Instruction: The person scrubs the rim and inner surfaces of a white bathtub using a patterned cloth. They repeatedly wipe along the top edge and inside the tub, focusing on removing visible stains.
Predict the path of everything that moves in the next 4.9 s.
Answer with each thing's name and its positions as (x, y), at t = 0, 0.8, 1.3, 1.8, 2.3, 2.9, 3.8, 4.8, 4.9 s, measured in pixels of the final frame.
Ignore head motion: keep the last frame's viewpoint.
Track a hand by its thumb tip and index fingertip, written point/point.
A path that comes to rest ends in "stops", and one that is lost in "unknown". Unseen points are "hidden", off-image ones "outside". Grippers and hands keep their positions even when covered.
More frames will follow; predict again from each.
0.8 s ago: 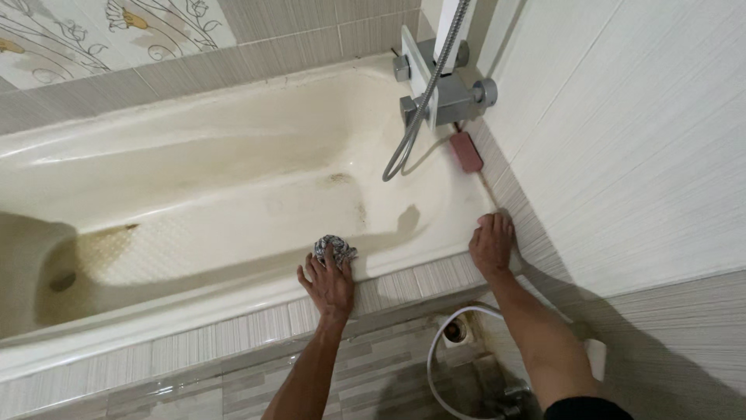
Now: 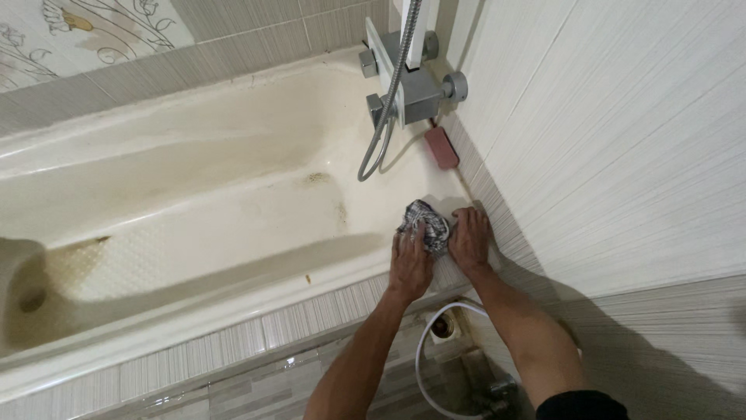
black-and-white patterned cloth: (427, 224) (430, 232) (441, 231) (465, 215) (425, 200) (407, 201) stops
pink rectangular scrubbing block: (442, 148) (442, 148) (442, 148) (442, 148) (442, 148) (442, 148) (438, 146) (424, 171) (418, 173)
left hand: (432, 256)/(417, 225) (429, 250)/(421, 220) (433, 250)/(423, 223) (363, 257)/(353, 255) (367, 254)/(355, 254) (365, 254)/(355, 257) (365, 254)/(353, 258) (366, 255)/(349, 241) (367, 255)/(349, 243)
right hand: (457, 224)/(456, 214) (445, 226)/(442, 208) (428, 239)/(435, 212) (452, 219)/(461, 190) (437, 217)/(451, 192) (443, 214)/(457, 191) (428, 179)/(440, 154) (426, 193)/(436, 180) (425, 196)/(432, 172)

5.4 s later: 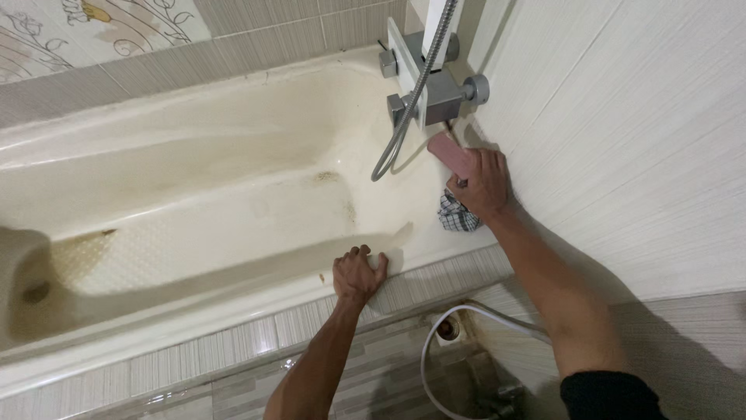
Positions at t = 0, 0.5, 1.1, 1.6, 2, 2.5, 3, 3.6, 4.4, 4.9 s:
pink rectangular scrubbing block: (451, 155) (438, 207) (444, 179) (454, 220) (452, 223) (383, 250) (382, 263) (319, 271) (296, 278) hidden
left hand: (381, 255)/(366, 256) (381, 255)/(366, 255) (382, 257)/(366, 257) (382, 257)/(369, 258) (382, 256)/(366, 260) (378, 248)/(371, 225) (372, 257)/(371, 241) (307, 279)/(313, 259) (295, 285)/(297, 275) (322, 274)/(309, 274)
right hand: (457, 176)/(469, 150) (435, 221)/(455, 204) (445, 192)/(458, 173) (455, 236)/(465, 221) (453, 244)/(463, 222) (387, 273)/(393, 250) (399, 261)/(396, 248) (389, 262)/(390, 256) stops

